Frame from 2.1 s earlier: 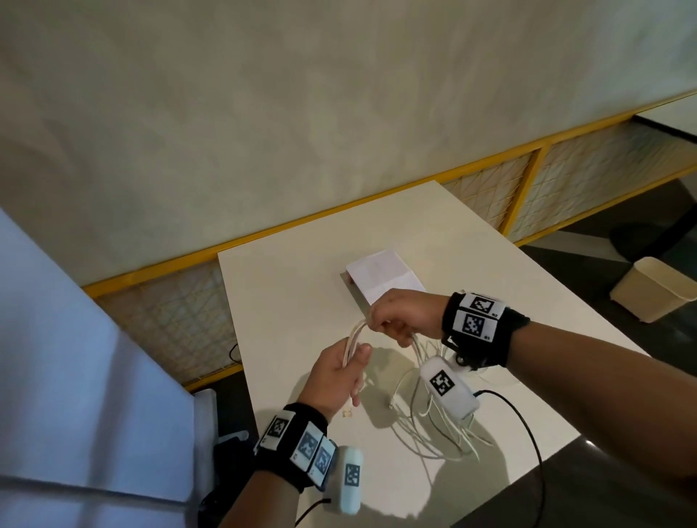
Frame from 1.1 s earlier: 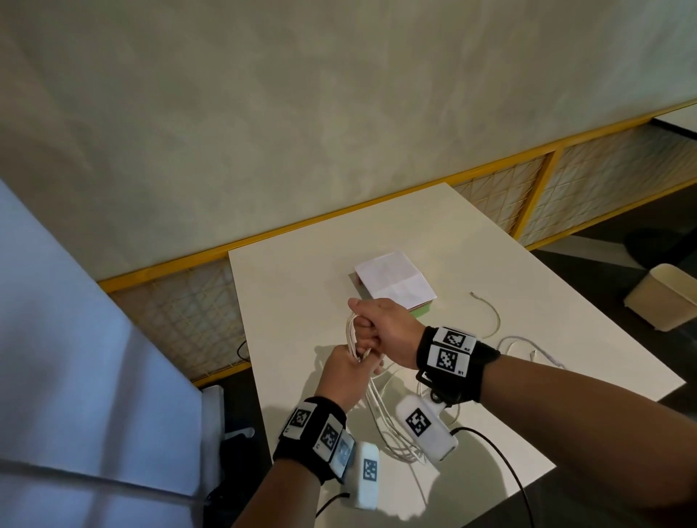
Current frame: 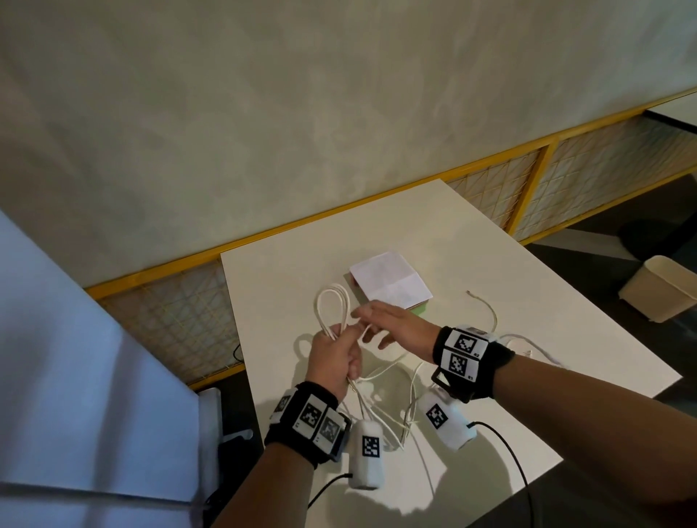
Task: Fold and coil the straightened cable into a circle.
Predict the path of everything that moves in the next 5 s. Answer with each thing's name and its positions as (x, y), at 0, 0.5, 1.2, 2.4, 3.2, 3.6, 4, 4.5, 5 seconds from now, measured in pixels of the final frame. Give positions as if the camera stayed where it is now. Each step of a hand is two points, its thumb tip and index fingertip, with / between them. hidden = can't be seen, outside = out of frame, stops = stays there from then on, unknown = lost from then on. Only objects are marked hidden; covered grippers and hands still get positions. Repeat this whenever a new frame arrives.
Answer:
white cable bundle: (343, 343) (336, 353) (319, 357) (369, 365) (368, 346) (368, 346) (361, 342) stops
left hand: (361, 328)/(357, 349) (337, 310)/(335, 332) (323, 319)/(323, 345) (403, 378)/(386, 391) (392, 367)/(383, 354) (381, 355)/(373, 343) (377, 362)/(370, 370) (384, 361)/(378, 367) (381, 358)/(380, 354)
right hand: (356, 312)/(351, 320) (387, 404)/(349, 392) (373, 391)/(397, 398) (385, 346)/(361, 303) (358, 324)/(343, 323) (356, 318)/(342, 322) (365, 323)/(341, 322) (379, 331)/(349, 319) (375, 332)/(344, 320)

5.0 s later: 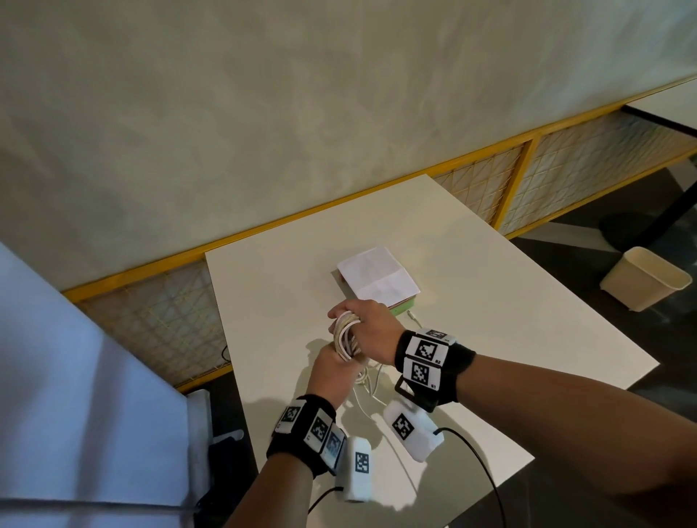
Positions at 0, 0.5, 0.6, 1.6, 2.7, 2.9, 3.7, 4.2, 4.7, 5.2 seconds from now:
white cable bundle: (346, 339) (347, 333) (348, 332) (301, 330) (370, 363) (374, 370) (367, 361) (355, 347) (332, 351) (346, 370)
left hand: (369, 355)/(367, 351) (367, 349)/(369, 363) (374, 355)/(370, 362) (328, 322)/(317, 342) (403, 388)/(396, 385) (400, 397)/(395, 401) (397, 377)/(397, 371) (384, 356)/(383, 354) (350, 340)/(361, 344) (380, 378)/(364, 382)
right hand: (362, 329)/(330, 318) (339, 311)/(322, 313) (340, 310)/(322, 312) (370, 394)/(380, 407) (383, 338)/(363, 321) (387, 344)/(371, 326) (379, 343)/(360, 330) (361, 344)/(344, 312) (372, 411)/(374, 423) (402, 381)/(403, 376)

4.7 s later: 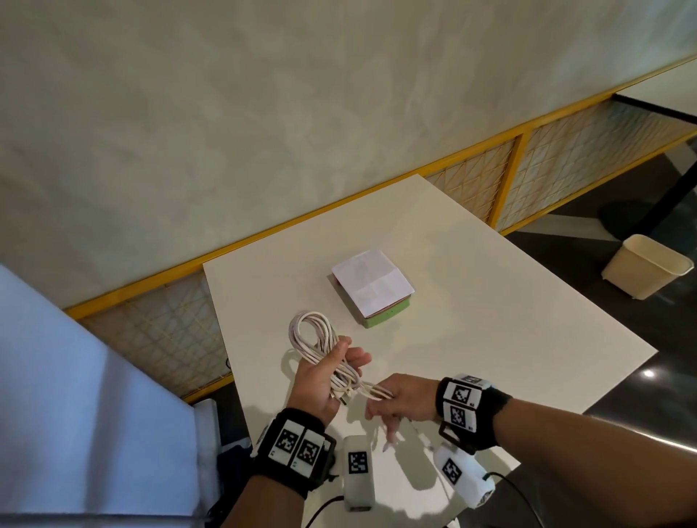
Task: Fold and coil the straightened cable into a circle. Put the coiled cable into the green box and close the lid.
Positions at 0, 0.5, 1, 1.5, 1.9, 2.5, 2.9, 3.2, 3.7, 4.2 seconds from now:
white cable bundle: (325, 354) (340, 373) (373, 394) (354, 391) (352, 392) (326, 328) (344, 306) stops
green box drawer: (387, 314) (387, 314) (387, 314) (387, 314) (387, 314) (387, 314) (387, 314) (389, 306) (399, 318) (403, 326)
left hand: (342, 343)/(353, 346) (373, 379)/(358, 384) (398, 403)/(391, 403) (373, 398)/(371, 403) (375, 401)/(379, 393) (350, 324)/(341, 342) (361, 302)/(356, 317) (361, 303)/(357, 314) (362, 304)/(356, 315) (364, 308)/(362, 315)
right hand: (367, 412)/(369, 423) (395, 380)/(397, 376) (383, 383)/(371, 376) (364, 346)/(365, 319) (328, 387)/(334, 368) (410, 346)/(403, 321) (412, 331)/(393, 303) (409, 329)/(391, 301) (414, 329)/(409, 325) (425, 350)/(426, 346)

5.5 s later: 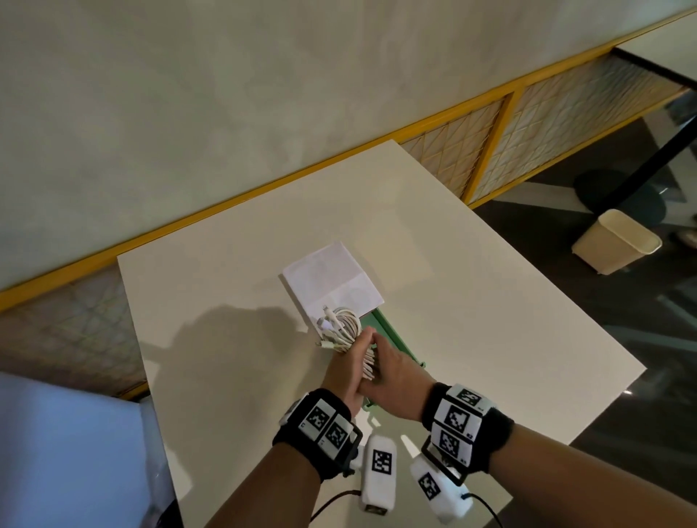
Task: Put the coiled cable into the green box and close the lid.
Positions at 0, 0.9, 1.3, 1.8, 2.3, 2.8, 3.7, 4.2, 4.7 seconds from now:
white cable bundle: (348, 335) (358, 348) (370, 342) (367, 340) (363, 338) (361, 334) (353, 332) (354, 331) (363, 334)
green box drawer: (387, 334) (387, 334) (387, 334) (387, 334) (387, 334) (387, 334) (387, 334) (387, 334) (365, 352)
left hand: (370, 329)/(380, 340) (381, 339)/(397, 348) (370, 345)/(369, 350) (343, 347)/(326, 341) (341, 336)/(327, 343) (339, 336)/(327, 341) (339, 334)/(326, 345) (333, 327)/(307, 322) (351, 380)/(363, 355)
right hand: (355, 378)/(363, 334) (366, 388)/(374, 353) (374, 375)/(387, 339) (380, 370)/(387, 348) (388, 353)/(387, 322) (377, 360)/(380, 338) (352, 347)/(374, 310) (355, 339)/(370, 311) (366, 348)/(376, 321)

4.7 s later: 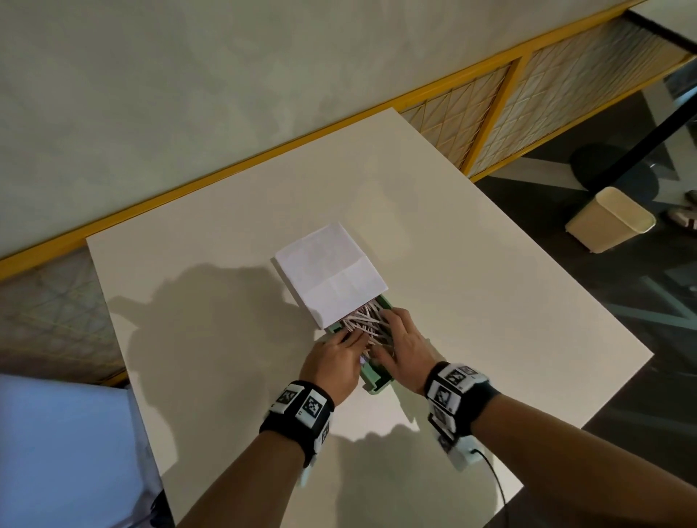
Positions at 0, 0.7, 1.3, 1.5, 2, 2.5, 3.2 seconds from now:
white cable bundle: (367, 326) (360, 331) (355, 316) (355, 316) (355, 316) hidden hidden
green box drawer: (370, 346) (368, 338) (358, 326) (362, 325) (355, 320) stops
left hand: (353, 373)/(366, 346) (308, 309)/(310, 311) (312, 314)/(303, 300) (316, 312)/(304, 279) (315, 314)/(310, 291) stops
right hand: (370, 340)/(379, 310) (410, 392)/(383, 355) (378, 340)/(378, 316) (393, 328)/(396, 320) (402, 285)/(367, 303) (354, 318)/(353, 330) (357, 324)/(348, 325)

